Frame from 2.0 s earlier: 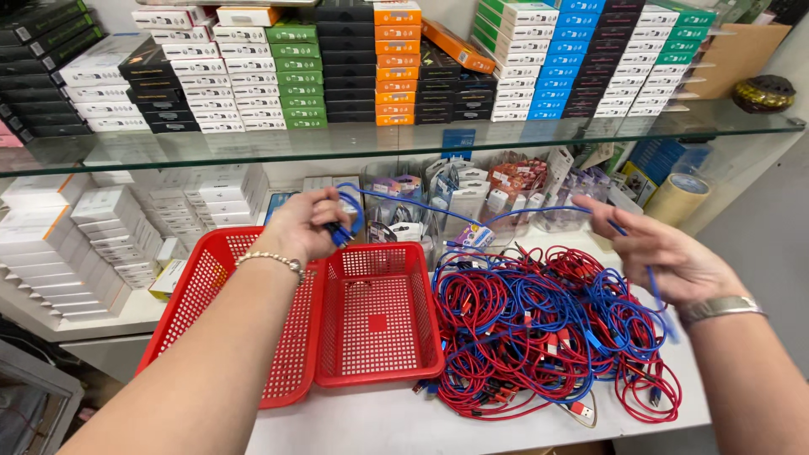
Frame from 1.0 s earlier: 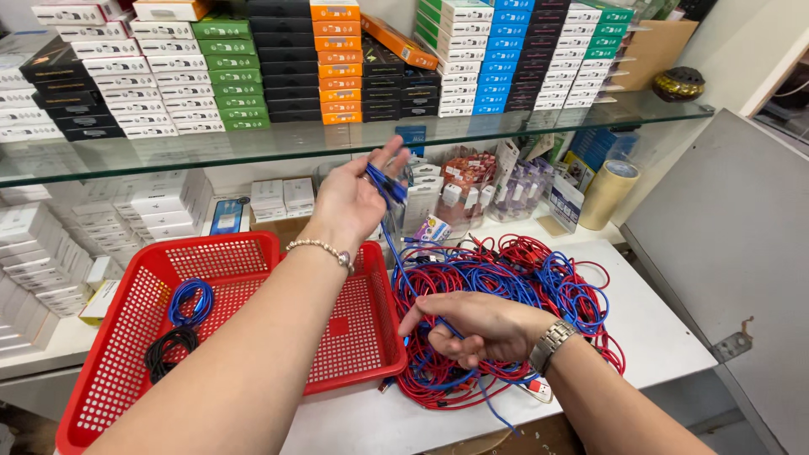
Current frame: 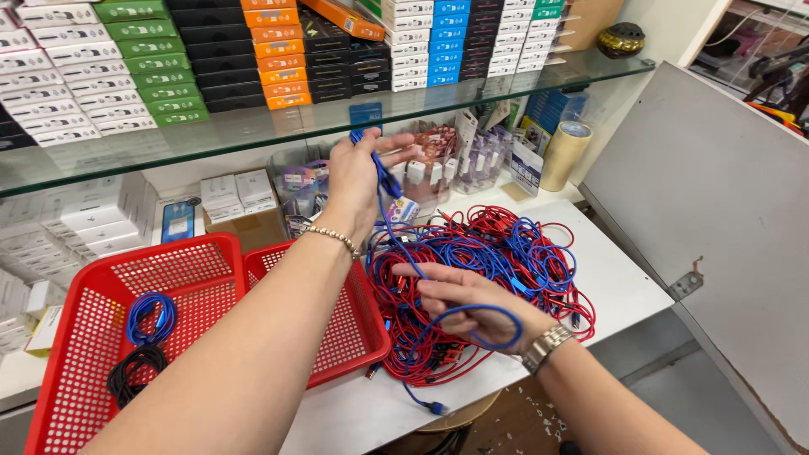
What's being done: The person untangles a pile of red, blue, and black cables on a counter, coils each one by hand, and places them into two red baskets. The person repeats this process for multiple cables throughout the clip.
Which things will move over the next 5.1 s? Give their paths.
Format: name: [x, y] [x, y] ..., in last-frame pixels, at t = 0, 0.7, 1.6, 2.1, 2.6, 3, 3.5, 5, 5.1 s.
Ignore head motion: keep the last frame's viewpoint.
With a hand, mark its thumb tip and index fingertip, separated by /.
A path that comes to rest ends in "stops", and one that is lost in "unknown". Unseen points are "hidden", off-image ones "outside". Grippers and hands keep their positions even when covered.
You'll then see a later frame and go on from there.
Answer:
blue cable: [380, 177] [126, 215] [287, 229] [223, 202] [200, 253] [160, 251] [273, 261] [309, 245] [301, 217]
left hand: [371, 123]/[387, 127] [157, 202]/[153, 203] [263, 186]/[273, 212] [177, 158]/[208, 161] [172, 215]/[195, 235] [152, 233]/[168, 241] [244, 225]/[252, 251] [317, 207]/[328, 247] [271, 176]/[284, 204]
right hand: [430, 290]/[401, 272] [419, 207]/[407, 216] [423, 146]/[420, 155] [333, 255]/[329, 256] [301, 216]/[295, 233] [388, 151]/[382, 165] [455, 149]/[425, 142] [349, 170]/[352, 179] [346, 148]/[345, 159]

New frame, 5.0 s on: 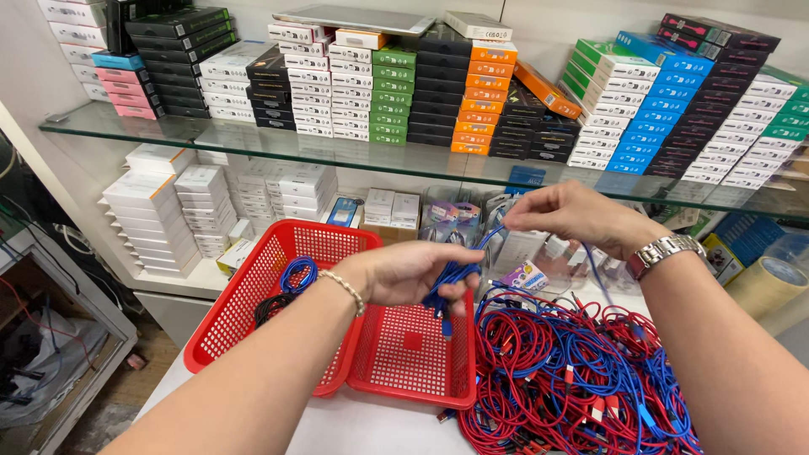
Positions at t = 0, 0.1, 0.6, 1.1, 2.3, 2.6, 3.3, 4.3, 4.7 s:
blue cable: [455, 274] [462, 249] [408, 240] [420, 265] [459, 244] [431, 255] [317, 258] [298, 272] [298, 272]
left hand: [479, 246]/[474, 284] [461, 210]/[463, 235] [426, 239]/[419, 264] [421, 218]/[409, 238] [447, 233]/[447, 235] [426, 243]/[428, 243] [302, 251]/[291, 249] [261, 283]/[266, 273] [287, 273]/[290, 276]
right hand: [515, 225]/[512, 233] [520, 205]/[513, 214] [438, 282]/[434, 283] [448, 237]/[426, 226] [482, 239]/[446, 243] [454, 235]/[443, 216] [330, 250]/[330, 259] [315, 276]/[318, 283] [313, 276]/[312, 279]

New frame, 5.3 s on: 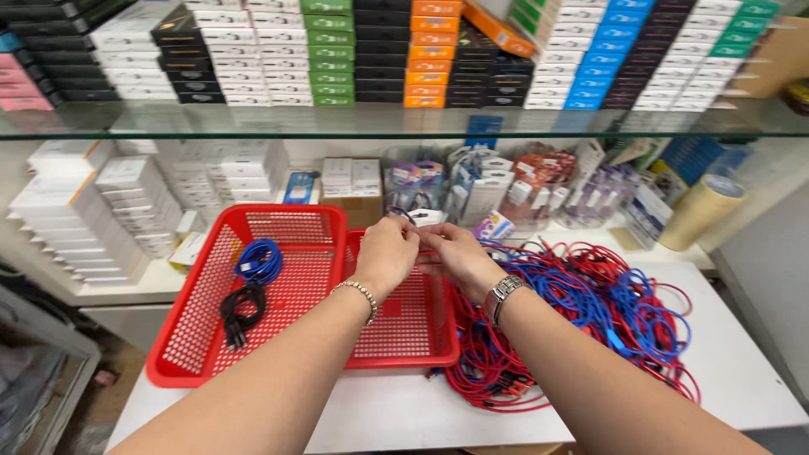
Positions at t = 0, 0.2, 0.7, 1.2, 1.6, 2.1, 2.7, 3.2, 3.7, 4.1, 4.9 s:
red cable: hidden hidden hidden [481, 276] [503, 216] [533, 198] [411, 200] [470, 197] [397, 185] [457, 182] [494, 188]
left hand: [413, 233]/[414, 235] [464, 231]/[463, 234] [492, 233]/[496, 238] [482, 266]/[482, 260] [500, 185]/[501, 198] [516, 223]/[520, 223] [378, 194]/[393, 200] [461, 174]/[465, 184] [388, 174]/[398, 174] [440, 145]/[456, 175] [471, 205]/[467, 170]
right hand: [422, 233]/[418, 234] [490, 248]/[487, 243] [515, 281]/[523, 275] [499, 289]/[489, 278] [542, 210]/[539, 216] [567, 154]/[557, 160] [754, 174]/[752, 179] [560, 231]/[558, 201] [611, 242]/[624, 238] [473, 218]/[455, 234] [535, 170]/[510, 183]

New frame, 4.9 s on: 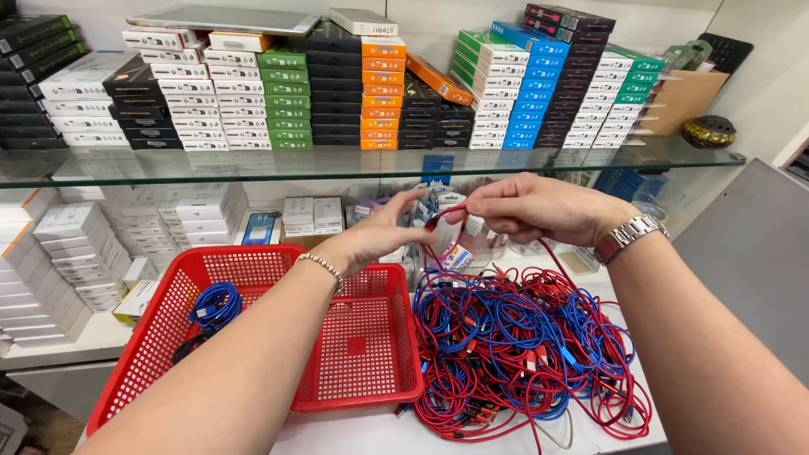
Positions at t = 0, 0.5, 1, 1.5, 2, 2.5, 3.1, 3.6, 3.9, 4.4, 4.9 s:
red cable: [450, 220] [427, 192] [393, 219] [433, 160] [374, 211] [447, 171] [443, 233] [416, 250] [453, 231] [386, 264] [424, 226]
left hand: [432, 237]/[427, 205] [416, 164]/[440, 182] [401, 189]/[403, 206] [409, 112]/[421, 115] [395, 236]/[383, 245] [425, 125]/[447, 142] [443, 194]/[476, 244] [435, 240]/[416, 263] [460, 190]/[486, 225] [408, 256]/[399, 278] [428, 173]/[444, 190]
right hand: [483, 203]/[463, 215] [515, 214]/[507, 220] [431, 253]/[416, 273] [468, 216]/[456, 223] [456, 260]/[449, 278] [462, 256]/[462, 268] [515, 200]/[502, 204] [460, 248]/[440, 262] [495, 228]/[483, 240] [463, 267]/[444, 278] [427, 269]/[422, 275]

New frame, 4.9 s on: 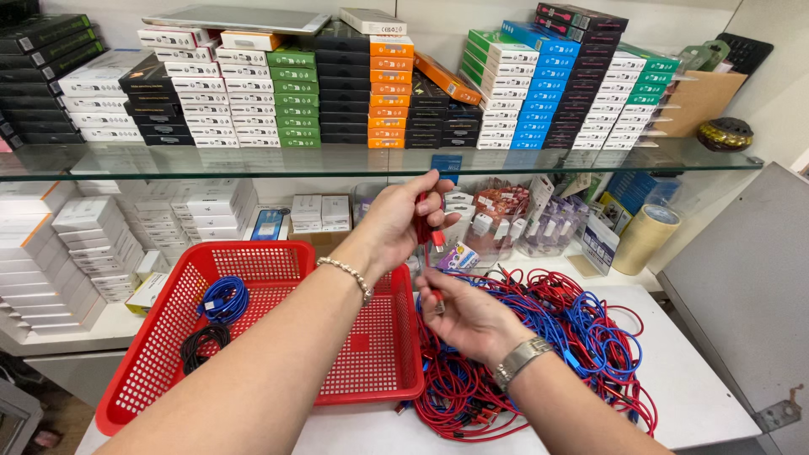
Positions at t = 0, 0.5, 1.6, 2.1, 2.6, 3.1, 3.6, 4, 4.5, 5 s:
red cable: [427, 225] [404, 215] [454, 262] [414, 254] [356, 301] [343, 311] stops
left hand: [432, 173]/[448, 190] [427, 213]/[422, 227] [446, 259]/[456, 253] [410, 256]/[392, 241] [327, 291]/[328, 296] [354, 331]/[350, 334] [388, 277]/[382, 268] [477, 273]/[483, 278] [513, 304]/[519, 304] [544, 345]/[546, 358]
right hand: [430, 268]/[425, 274] [422, 254]/[417, 254] [448, 245]/[455, 254] [425, 264]/[415, 261] [370, 301]/[368, 299] [355, 313]/[367, 307] [393, 278]/[392, 276] [542, 285]/[552, 293] [581, 281]/[577, 297] [628, 260]/[610, 267]

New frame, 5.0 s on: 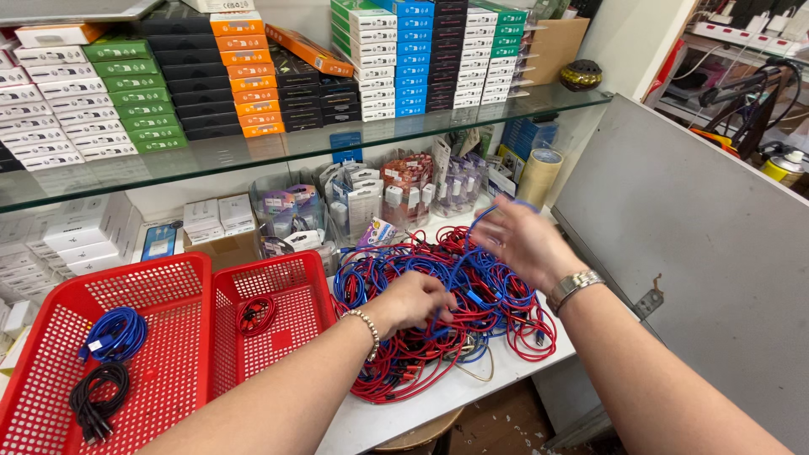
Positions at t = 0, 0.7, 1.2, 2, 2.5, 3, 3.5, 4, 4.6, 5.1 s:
blue cable: [470, 250] [460, 250] [479, 248] [446, 259] [444, 248] [450, 221] [425, 243] [424, 229] [428, 212] [418, 224]
left hand: [447, 296]/[452, 309] [444, 226]/[456, 234] [419, 302]/[420, 278] [426, 254]/[419, 255] [420, 280]/[419, 280] [447, 237]/[446, 204] [421, 184]/[445, 210] [425, 197]/[441, 206] [423, 210]/[424, 242] [411, 200]/[417, 190]
right hand: [501, 201]/[489, 210] [458, 270]/[453, 284] [503, 205]/[496, 210] [470, 276]/[477, 272] [477, 216]/[479, 219] [460, 183]/[451, 175] [452, 225]/[431, 225] [438, 258]/[434, 274] [472, 193]/[448, 199] [451, 183]/[433, 198]

